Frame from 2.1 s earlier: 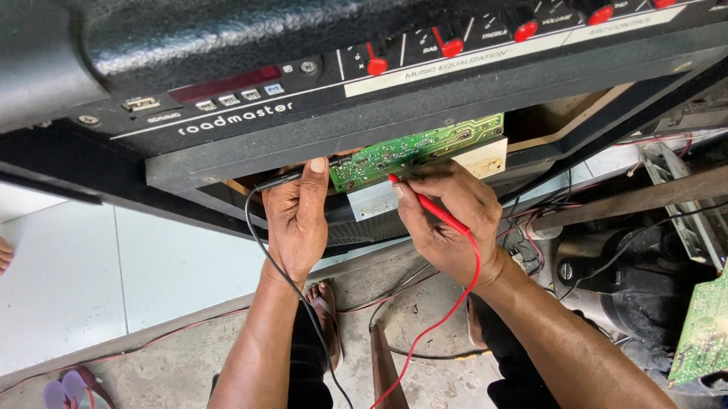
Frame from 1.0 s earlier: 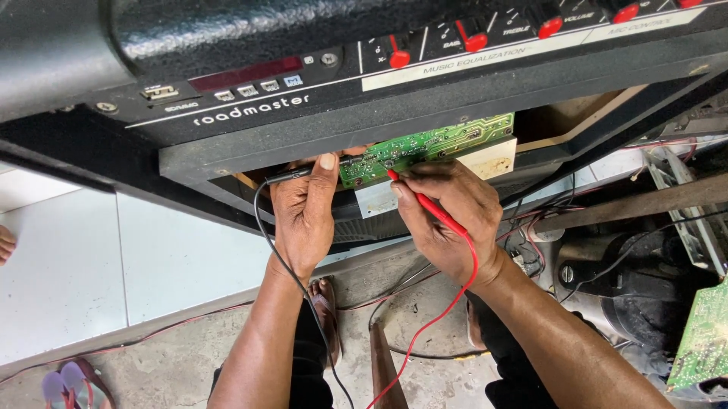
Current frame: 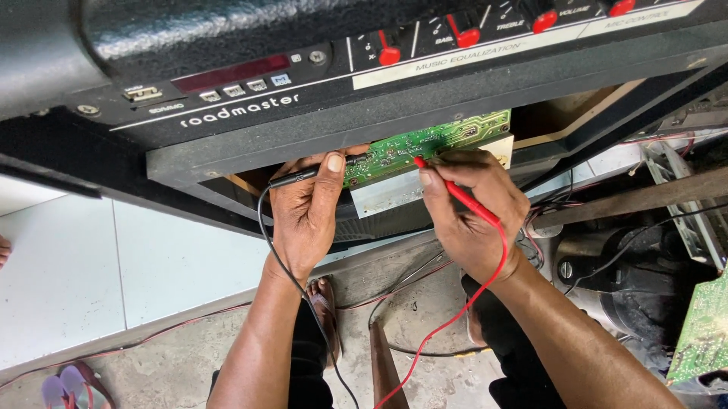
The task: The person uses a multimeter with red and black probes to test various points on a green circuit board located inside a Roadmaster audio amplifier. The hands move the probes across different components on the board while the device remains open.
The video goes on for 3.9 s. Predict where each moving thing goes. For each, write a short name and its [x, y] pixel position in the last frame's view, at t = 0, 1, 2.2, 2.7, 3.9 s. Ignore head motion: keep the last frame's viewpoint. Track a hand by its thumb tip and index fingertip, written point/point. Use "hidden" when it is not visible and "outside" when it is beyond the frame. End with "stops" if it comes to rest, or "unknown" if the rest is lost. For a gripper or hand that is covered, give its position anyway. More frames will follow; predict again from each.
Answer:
red multimeter probe: [458, 193] [444, 193] [458, 205] [538, 188] [532, 172]
right hand: [425, 173]/[431, 171] [409, 172]/[414, 169] [428, 184]/[428, 177] [509, 159]/[507, 153] [503, 148]/[504, 146]

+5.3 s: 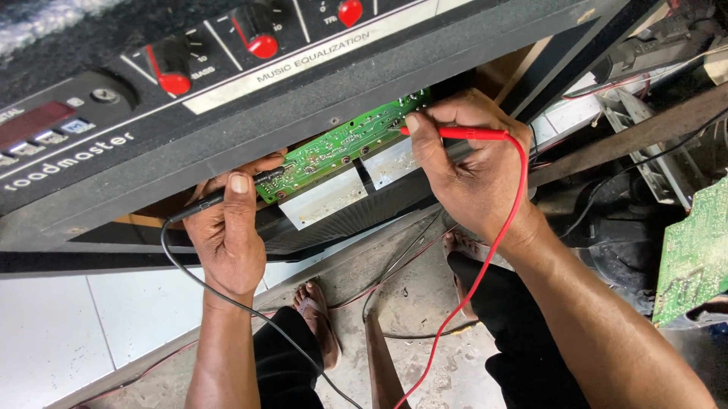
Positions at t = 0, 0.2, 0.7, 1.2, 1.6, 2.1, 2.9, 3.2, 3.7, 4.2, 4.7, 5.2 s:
red multimeter probe: [455, 133] [456, 134] [459, 146] [454, 160] [453, 160] [460, 158] [455, 162] [460, 161] [460, 155] [466, 150] [464, 158] [466, 157]
left hand: [241, 178]/[269, 209] [240, 177]/[271, 202] [241, 177]/[257, 214] [241, 178]/[257, 215] [239, 177]/[258, 216] [240, 175]/[254, 219] [241, 178]/[255, 217] [242, 177]/[262, 211] [241, 178]/[264, 206] [242, 176]/[263, 208] stops
right hand: [415, 117]/[419, 129] [414, 118]/[418, 131] [421, 127]/[426, 135] [420, 139]/[422, 140] [418, 139]/[425, 141] [426, 140]/[430, 141] [423, 140]/[427, 144] [429, 140]/[431, 141] [429, 138]/[430, 137] [434, 131]/[434, 131] [430, 140]/[433, 136] [431, 137]/[434, 139]

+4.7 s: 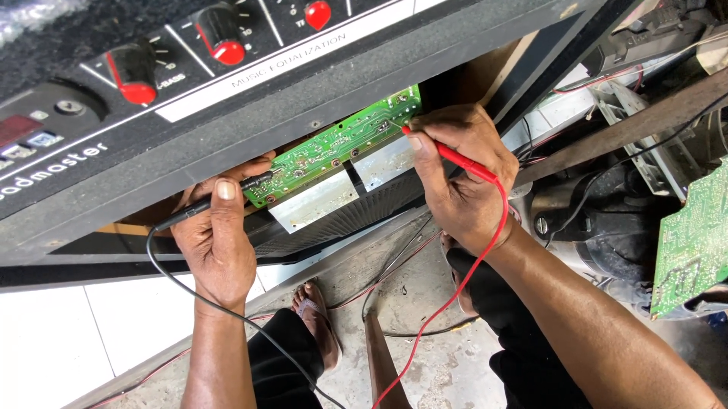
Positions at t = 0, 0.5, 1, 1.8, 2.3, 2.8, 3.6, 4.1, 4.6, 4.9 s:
red multimeter probe: [450, 156] [452, 155] [439, 172] [386, 191] [379, 197] [373, 196] [365, 195] stops
left hand: [226, 181]/[250, 218] [225, 183]/[247, 218] [226, 182]/[267, 197] [224, 181]/[273, 181] [224, 183]/[262, 191] [224, 182]/[274, 173] stops
right hand: [416, 139]/[418, 135] [416, 136]/[420, 137] [398, 157]/[405, 157] [348, 172]/[348, 165] [341, 180]/[339, 173] [334, 180]/[331, 175] [327, 180]/[323, 174] stops

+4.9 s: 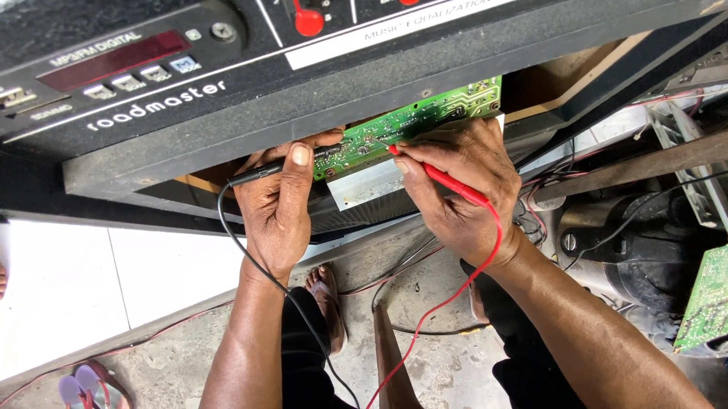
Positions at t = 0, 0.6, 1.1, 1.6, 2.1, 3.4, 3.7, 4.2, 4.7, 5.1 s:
red multimeter probe: [439, 177] [435, 180] [424, 188] [427, 185] [420, 195] [430, 177] [427, 176] [403, 208] [407, 202] [399, 210]
left hand: [301, 146]/[341, 143] [301, 147]/[341, 144] [301, 147]/[343, 143] [301, 147]/[342, 143] [302, 149]/[342, 142] [301, 147]/[343, 143] [300, 149]/[309, 190] [300, 153]/[285, 209] stops
right hand: [400, 157]/[398, 149] [398, 159]/[397, 151] [385, 162]/[385, 159] [389, 161]/[387, 158] [378, 167]/[381, 160] [391, 157]/[394, 148] [388, 153]/[394, 150] [371, 174]/[374, 170] [375, 170]/[376, 162] [371, 178]/[372, 171]

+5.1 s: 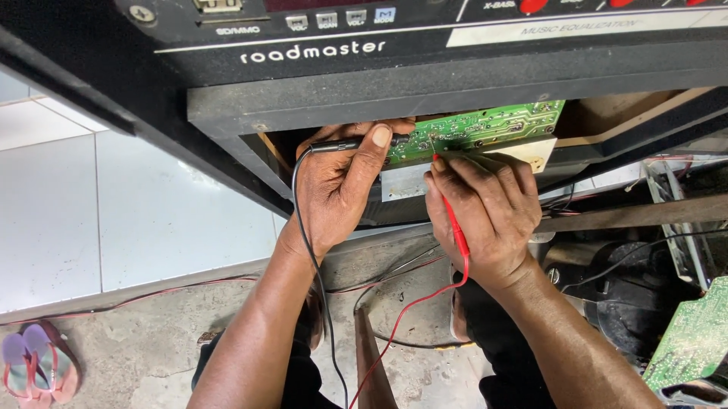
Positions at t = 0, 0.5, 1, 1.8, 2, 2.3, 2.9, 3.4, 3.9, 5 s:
red multimeter probe: [450, 209] [455, 207] [462, 207] [463, 202] [462, 207] [459, 205] [464, 206] [468, 201] [472, 200] [472, 195]
right hand: [427, 173]/[433, 167] [429, 175]/[434, 166] [438, 174]/[439, 164] [440, 172]/[440, 161] [437, 176]/[438, 164] [434, 172]/[434, 162] [437, 177]/[435, 168] [439, 172]/[440, 166] [443, 166]/[445, 162] [447, 166]/[447, 161]

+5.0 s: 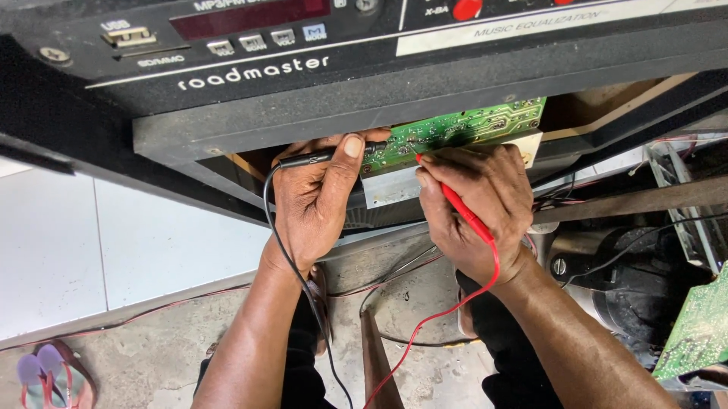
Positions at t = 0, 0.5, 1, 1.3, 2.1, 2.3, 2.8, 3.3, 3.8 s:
red multimeter probe: [453, 199] [450, 205] [443, 209] [449, 206] [465, 192] [458, 196] [450, 199] [471, 201] [469, 196]
left hand: [355, 142]/[324, 196] [354, 140]/[325, 197] [354, 142]/[319, 198] [355, 142]/[320, 197] [355, 141]/[362, 190] [354, 140]/[325, 197] [354, 142]/[325, 197] [353, 141]/[326, 196] [353, 141]/[384, 153]
right hand: [425, 171]/[425, 166] [417, 180]/[417, 173] [410, 181]/[414, 177] [409, 180]/[411, 176] [430, 166]/[431, 165] [421, 169]/[424, 170] [412, 174]/[413, 174] [432, 176]/[433, 177] [433, 168]/[433, 170]

